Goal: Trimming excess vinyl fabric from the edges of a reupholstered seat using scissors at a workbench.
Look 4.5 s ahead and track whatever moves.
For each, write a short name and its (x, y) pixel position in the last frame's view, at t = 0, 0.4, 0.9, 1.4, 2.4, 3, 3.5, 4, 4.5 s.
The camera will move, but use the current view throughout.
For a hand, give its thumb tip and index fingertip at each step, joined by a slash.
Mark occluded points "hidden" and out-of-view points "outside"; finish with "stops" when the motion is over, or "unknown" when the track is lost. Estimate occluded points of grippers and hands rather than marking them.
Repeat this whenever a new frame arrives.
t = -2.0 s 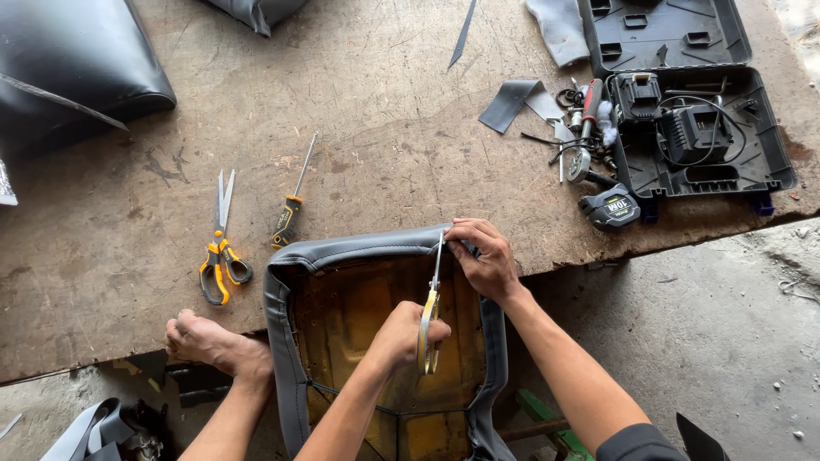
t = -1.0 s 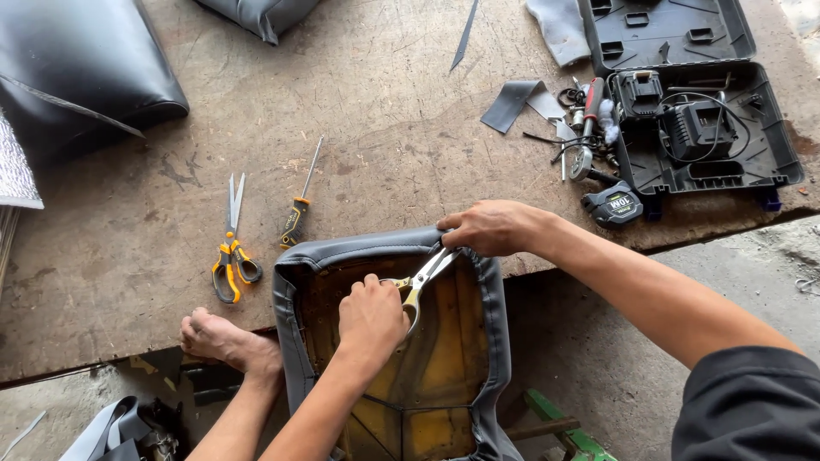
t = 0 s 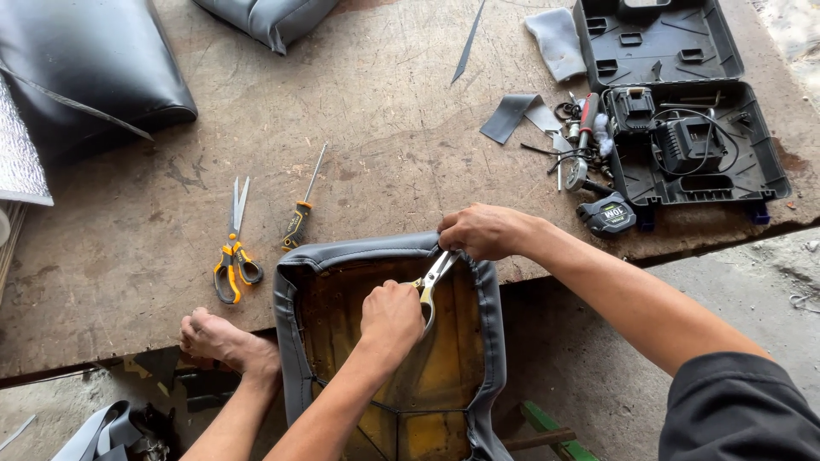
gray vinyl seat with yellow metal base: (391, 352) (391, 352) (393, 353) (392, 355) (388, 355) (409, 347) (444, 309) (444, 294) (440, 290)
gold-handled scissors: (427, 284) (426, 284) (430, 283) (443, 292) (327, 344) (296, 349) (387, 416) (379, 404) (344, 336)
left hand: (407, 310)/(400, 306) (408, 310)/(400, 308) (411, 308)/(404, 307) (439, 320)/(428, 324) (344, 362)/(336, 364) (312, 344)/(291, 358) (393, 401)/(401, 401) (403, 408)/(407, 410) (364, 352)/(372, 366)
right hand: (451, 246)/(454, 248) (448, 246)/(454, 247) (451, 246)/(456, 247) (448, 245)/(448, 247) (463, 263)/(475, 218) (480, 270)/(476, 210) (394, 219)/(358, 186) (386, 227)/(377, 219) (355, 228)/(362, 236)

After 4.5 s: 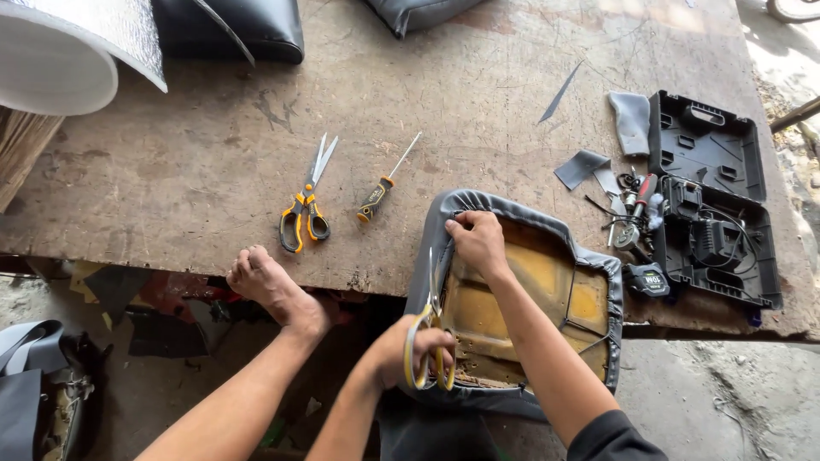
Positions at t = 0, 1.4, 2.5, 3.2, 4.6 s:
gray vinyl seat with yellow metal base: (515, 305) (520, 311) (508, 297) (504, 290) (508, 287)
gold-handled scissors: (430, 320) (426, 302) (406, 280) (391, 253) (382, 219)
left hand: (451, 341)/(451, 357) (441, 317)/(456, 323) (421, 312)/(425, 317) (387, 287)/(386, 296) (366, 251)/(348, 247)
right hand: (449, 223)/(450, 232) (439, 250)/(438, 260) (436, 254)/(437, 263) (436, 255)/(439, 261) (442, 253)/(446, 258)

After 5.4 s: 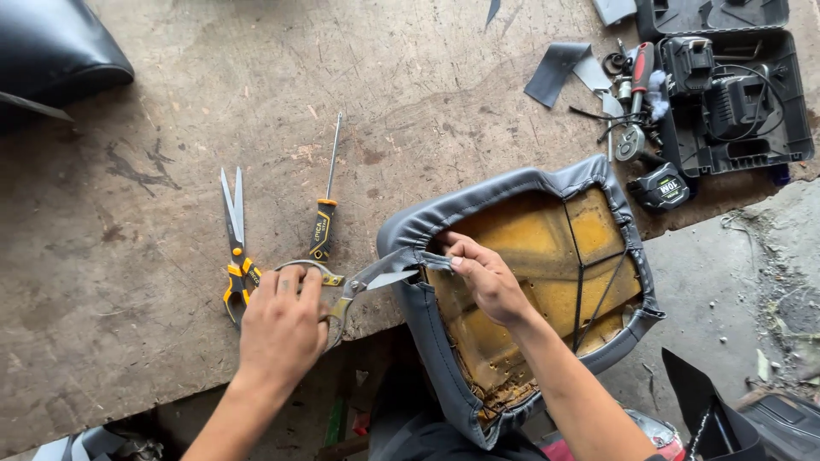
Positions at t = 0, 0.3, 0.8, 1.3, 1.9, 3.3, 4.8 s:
gray vinyl seat with yellow metal base: (523, 292) (529, 296) (536, 301) (543, 303) (532, 308) (578, 443) (529, 327)
gold-handled scissors: (348, 286) (368, 276) (349, 272) (242, 263) stops
small gray vinyl scrap: (436, 261) (437, 250) (432, 226) (427, 204) hidden hidden hidden
left hand: (314, 313)/(312, 280) (329, 288)/(338, 257) (329, 283)/(326, 273) (329, 285)/(306, 274) (403, 271)/(371, 263) outside (413, 408)/(374, 382)
right hand: (453, 263)/(451, 272) (449, 244)/(444, 253) (466, 215)/(465, 221) (409, 272)/(440, 211) (587, 205)/(622, 186) outside/(707, 358) (639, 365)/(580, 360)

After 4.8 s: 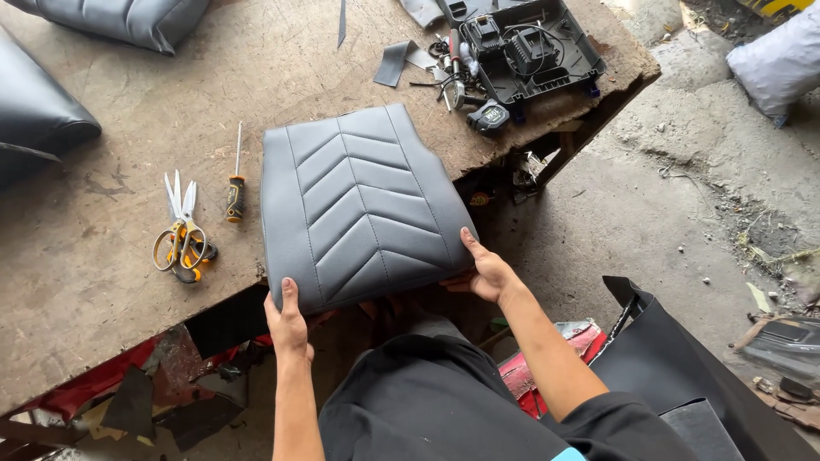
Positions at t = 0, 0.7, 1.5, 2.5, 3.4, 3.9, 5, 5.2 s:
gray vinyl seat with yellow metal base: (363, 205) (355, 196) (307, 103) (255, 306) (362, 336) (360, 301) (323, 182) (324, 182)
left hand: (286, 275)/(275, 286) (246, 272)/(247, 266) (227, 153)/(152, 97) (228, 160)/(200, 109) (377, 228)/(375, 183) (394, 200)/(395, 171) (375, 190)/(361, 169) (351, 286)/(324, 277)
right hand: (465, 222)/(447, 248) (493, 193)/(462, 208) (431, 136)/(487, 58) (447, 261)/(420, 262) (525, 310)/(490, 288) (502, 304)/(480, 275) (410, 252)/(409, 226) (410, 256)/(408, 228)

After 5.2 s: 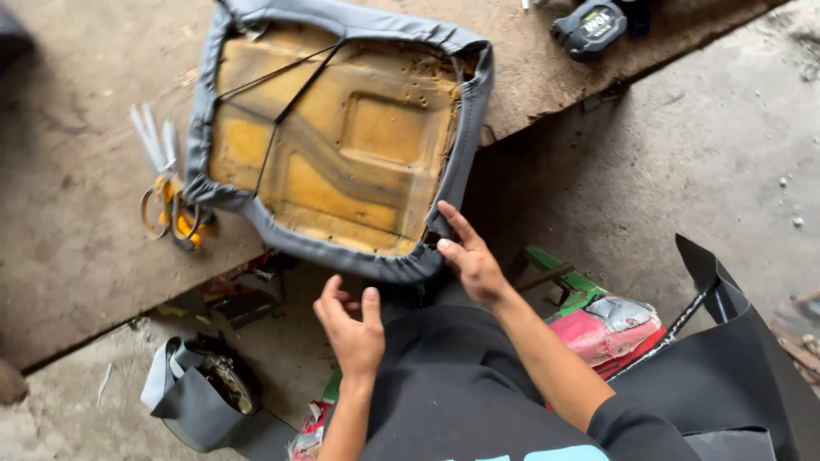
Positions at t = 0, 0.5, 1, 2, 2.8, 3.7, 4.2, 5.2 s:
gray vinyl seat with yellow metal base: (336, 138) (332, 141) (305, 15) outside outside outside outside outside
gold-handled scissors: (167, 186) (167, 186) (167, 186) (167, 186) (167, 186) (182, 183) (195, 95) (351, 45)
left hand: (369, 290)/(338, 276) (377, 261)/(323, 242) (288, 170)/(254, 161) (347, 157)/(265, 142) (308, 132)/(251, 122) (186, 213)/(172, 205) (154, 66)/(152, 67) (320, 46)/(326, 69)
right hand: (444, 245)/(445, 207) (442, 228)/(441, 192) (373, 174)/(394, 140) (372, 167)/(397, 137) (362, 148)/(354, 129) (328, 152)/(334, 145) (322, 145)/(326, 138) (321, 139)/(323, 137)

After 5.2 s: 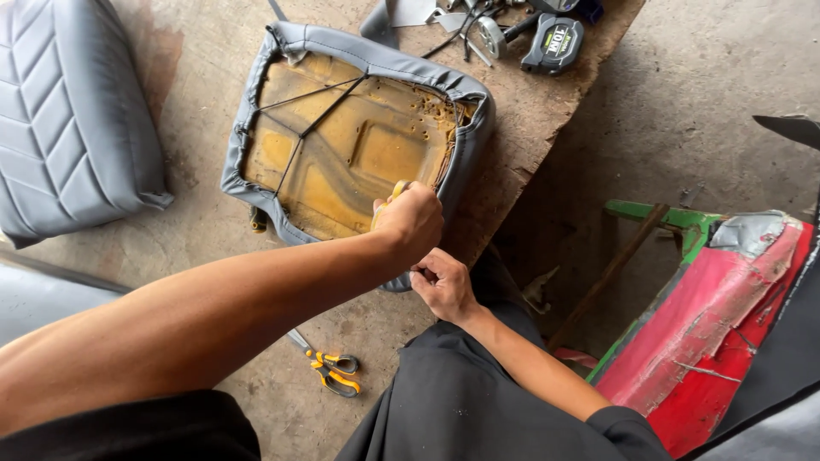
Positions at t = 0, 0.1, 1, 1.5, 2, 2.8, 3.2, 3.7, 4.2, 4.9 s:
gray vinyl seat with yellow metal base: (356, 147) (355, 146) (335, 156) (340, 160) (325, 180) (320, 191) (323, 188) (327, 184) (329, 181) (329, 172)
gold-handled scissors: (395, 196) (382, 195) (371, 205) (357, 253) (350, 265) (349, 291) (356, 305) (374, 306) (380, 310) (391, 312)
left hand: (376, 213)/(389, 226) (369, 216)/(380, 226) (376, 190)/(379, 198) (355, 221)/(352, 220) (352, 222)/(349, 214) (344, 260)/(340, 259) (348, 287)/(344, 286) (367, 297)/(364, 300) (372, 302)/(372, 305) (400, 325)/(394, 319)
right hand: (412, 272)/(412, 269) (412, 274)/(412, 270) (405, 276)/(402, 272) (405, 276)/(404, 270) (400, 281)/(402, 276) (395, 286)/(394, 283) (398, 285)/(401, 279) (398, 287)/(399, 283) (398, 287)/(397, 286) (376, 267)/(374, 265)

